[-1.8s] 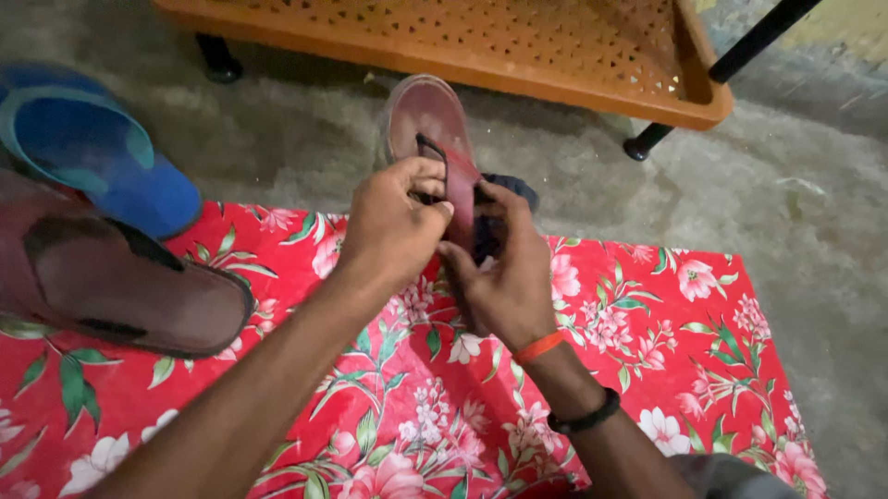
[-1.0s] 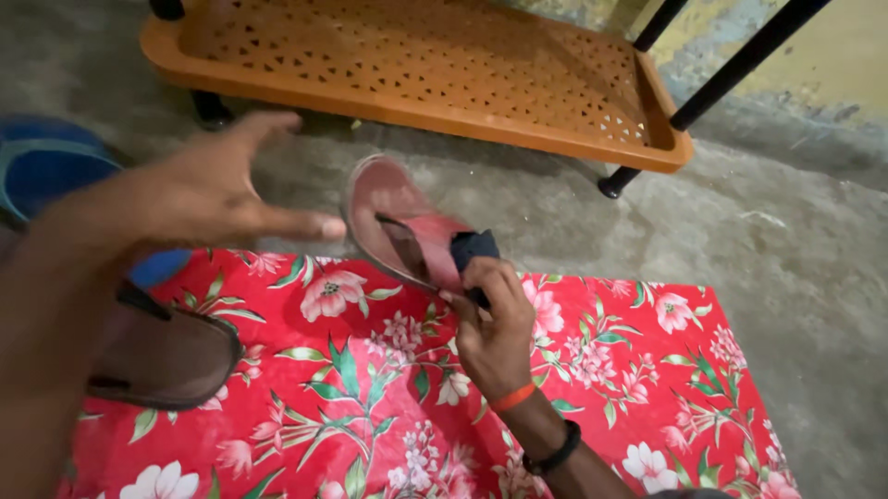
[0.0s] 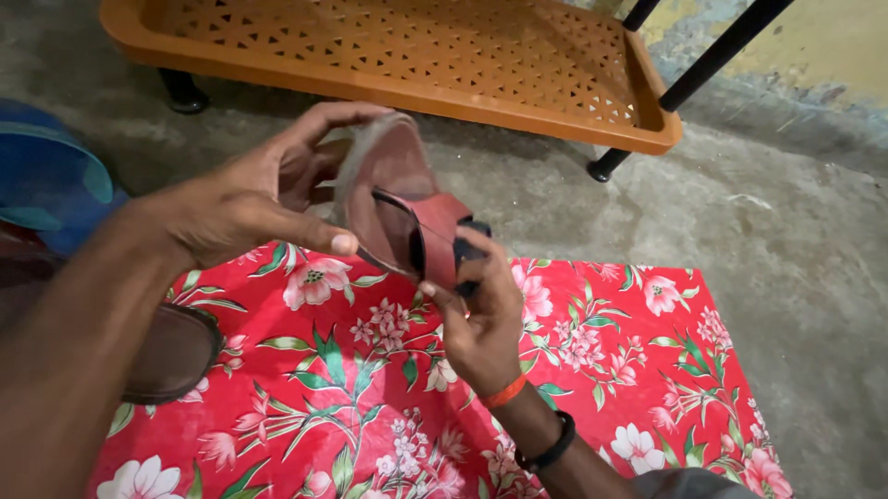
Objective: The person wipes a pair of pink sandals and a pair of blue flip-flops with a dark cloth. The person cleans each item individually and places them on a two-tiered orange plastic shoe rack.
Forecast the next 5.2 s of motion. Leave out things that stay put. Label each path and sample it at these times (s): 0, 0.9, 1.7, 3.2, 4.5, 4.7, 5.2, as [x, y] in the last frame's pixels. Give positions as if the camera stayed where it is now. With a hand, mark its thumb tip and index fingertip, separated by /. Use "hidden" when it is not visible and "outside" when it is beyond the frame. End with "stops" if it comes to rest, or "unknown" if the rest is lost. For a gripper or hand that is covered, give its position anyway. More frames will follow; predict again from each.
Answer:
pink sandal: [409, 222] [378, 228] [380, 205] [370, 189] [387, 201] [396, 203] [382, 202]
dark cloth: [466, 252] [442, 260] [465, 229] [432, 245] [464, 187] [487, 168] [453, 195]
left hand: [347, 251]/[389, 121] [329, 249]/[364, 120] [333, 258]/[363, 112] [310, 236]/[339, 96] [364, 205]/[354, 106] [363, 219]/[349, 102] [355, 240]/[360, 106]
right hand: [433, 285]/[456, 285] [434, 301]/[455, 247] [475, 248]/[460, 232] [422, 273]/[414, 234] [498, 212]/[493, 182] [477, 216]/[491, 187] [458, 229]/[463, 196]

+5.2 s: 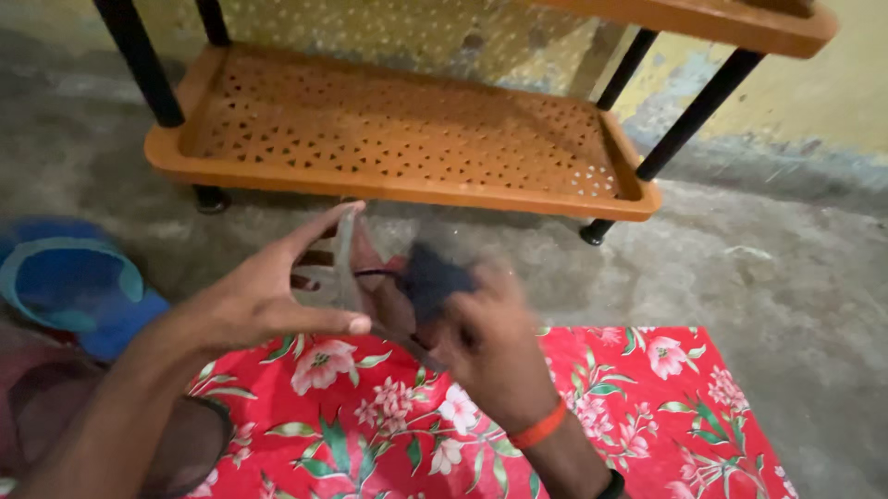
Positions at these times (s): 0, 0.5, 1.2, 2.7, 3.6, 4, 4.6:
pink sandal: [377, 291] [383, 300] [379, 292] [386, 303] [415, 317] [413, 320] [385, 296]
dark cloth: [437, 284] [409, 279] [518, 269] [443, 360] [460, 351] [450, 346] [448, 342]
left hand: [352, 330]/[357, 208] [344, 356]/[377, 219] [329, 328]/[349, 216] [341, 349]/[384, 213] [377, 385]/[417, 224] [376, 390]/[422, 231] [344, 344]/[370, 214]
right hand: [443, 314]/[446, 285] [475, 300]/[471, 270] [549, 272]/[535, 243] [448, 344]/[447, 325] [450, 305]/[438, 298] [446, 312]/[440, 324] [458, 301]/[412, 306]

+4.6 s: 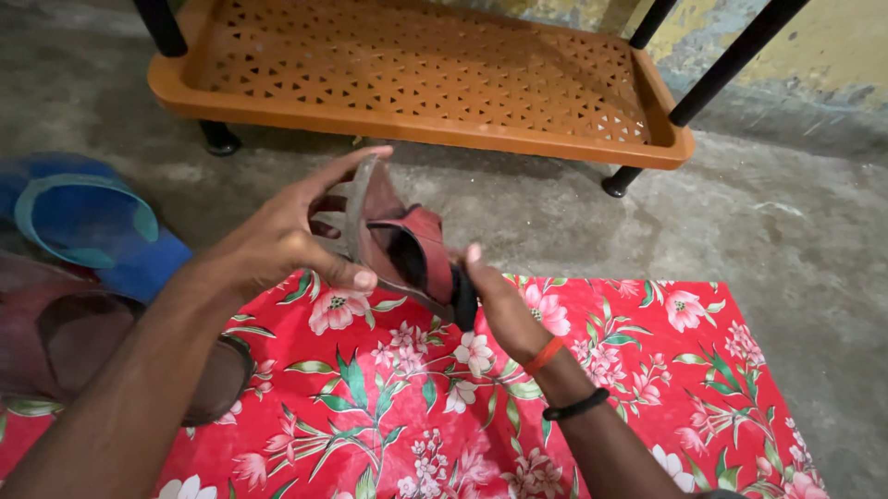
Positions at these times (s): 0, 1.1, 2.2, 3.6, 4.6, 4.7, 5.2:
pink sandal: [400, 243] [392, 240] [379, 221] [416, 249] [454, 270] stops
dark cloth: [462, 294] [464, 285] [410, 285] [460, 272] [485, 228] [478, 229] [500, 220]
left hand: [359, 290]/[383, 156] [343, 280]/[369, 156] [360, 248]/[361, 157] [385, 289]/[392, 150] [426, 333]/[465, 174] [424, 340]/[463, 181] [424, 330]/[454, 172]
right hand: [474, 252]/[426, 258] [485, 295]/[466, 276] [429, 305]/[429, 285] [467, 295]/[446, 277] [483, 239]/[460, 233] [486, 231]/[460, 229] [503, 231]/[504, 242]

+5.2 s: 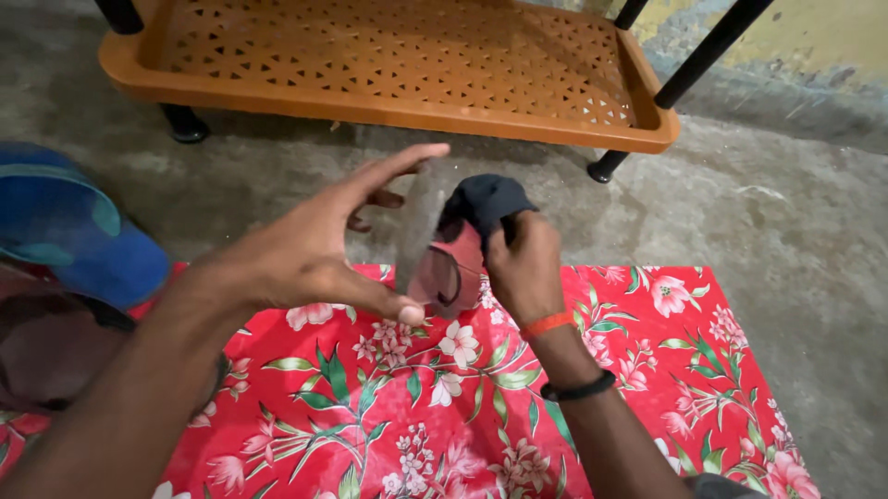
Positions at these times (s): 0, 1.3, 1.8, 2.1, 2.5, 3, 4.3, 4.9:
pink sandal: [437, 256] [368, 233] [354, 229] [358, 233] [369, 236] [381, 238] [368, 240] [357, 237]
dark cloth: [486, 205] [442, 279] [423, 250] [451, 292] [451, 289] [478, 257] [464, 237] [418, 281]
left hand: [403, 323]/[433, 153] [308, 286]/[359, 152] [295, 284]/[347, 154] [295, 274]/[338, 152] [311, 287]/[354, 161] [310, 274]/[345, 159] [299, 273]/[333, 162] [303, 285]/[341, 169]
right hand: [488, 217]/[490, 228] [455, 290]/[438, 282] [437, 279]/[438, 278] [473, 291]/[465, 289] [452, 297]/[444, 280] [503, 262]/[484, 245] [499, 252]/[493, 245] [431, 319]/[426, 283]

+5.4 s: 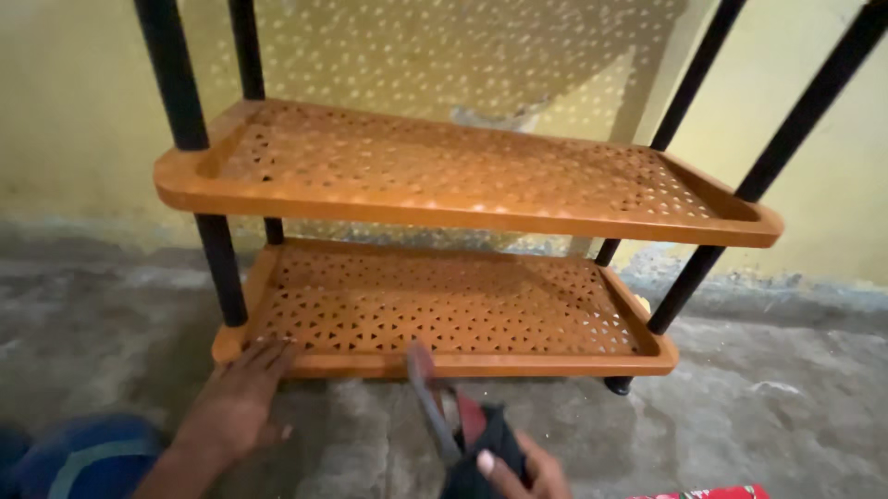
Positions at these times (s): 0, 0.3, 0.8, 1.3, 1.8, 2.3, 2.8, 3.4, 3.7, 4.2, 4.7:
pink sandal: [444, 409] [369, 291] [329, 307] [378, 280] [386, 296] stops
pink sandal: outside outside outside outside outside outside outside outside [517, 492] outside outside
dark cloth: [486, 457] [362, 315] [330, 350] [368, 323] [448, 373] outside outside outside outside outside outside
left hand: [286, 431]/[293, 340] [285, 422]/[293, 341] [297, 410]/[287, 345] [295, 430]/[295, 346] [283, 426]/[287, 353] outside [292, 485]/[276, 456] outside outside outside/[426, 423] outside/[450, 460]
right hand: [479, 459]/[479, 431] [364, 295]/[378, 291] [329, 395]/[353, 361] [364, 350]/[383, 324] [444, 397]/[453, 366] outside outside outside outside outside outside

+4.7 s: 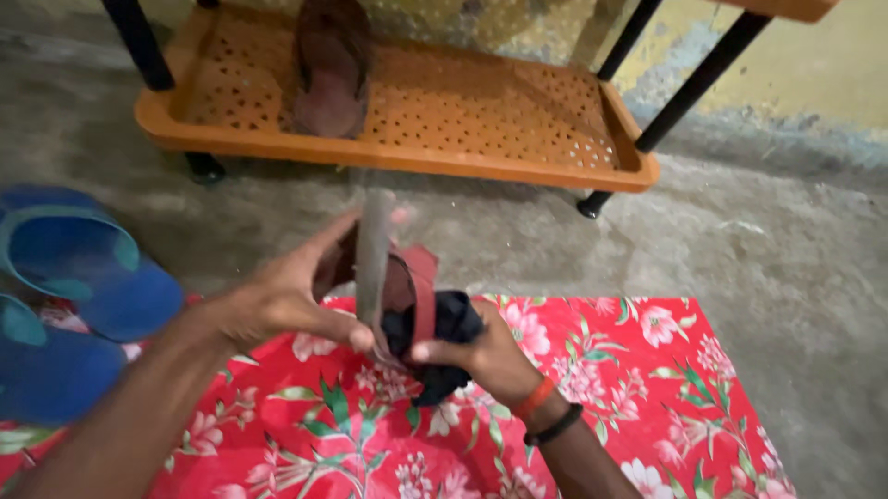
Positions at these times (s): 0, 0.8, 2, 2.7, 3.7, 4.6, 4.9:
pink sandal: [395, 284] [404, 294] [383, 289] [376, 295] [367, 288] stops
dark cloth: [444, 340] [429, 336] [442, 322] [436, 308] [480, 256] [467, 367] [445, 248]
left hand: [360, 343]/[390, 213] [376, 337]/[384, 194] [355, 291]/[337, 176] [367, 322]/[380, 180] [352, 313]/[371, 179] [327, 306]/[350, 182] [326, 301]/[348, 183]
right hand: [414, 354]/[410, 323] [424, 352]/[415, 337] [444, 334]/[446, 321] [431, 333]/[423, 303] [504, 254]/[516, 225] [463, 343]/[443, 323] [472, 299]/[467, 279]

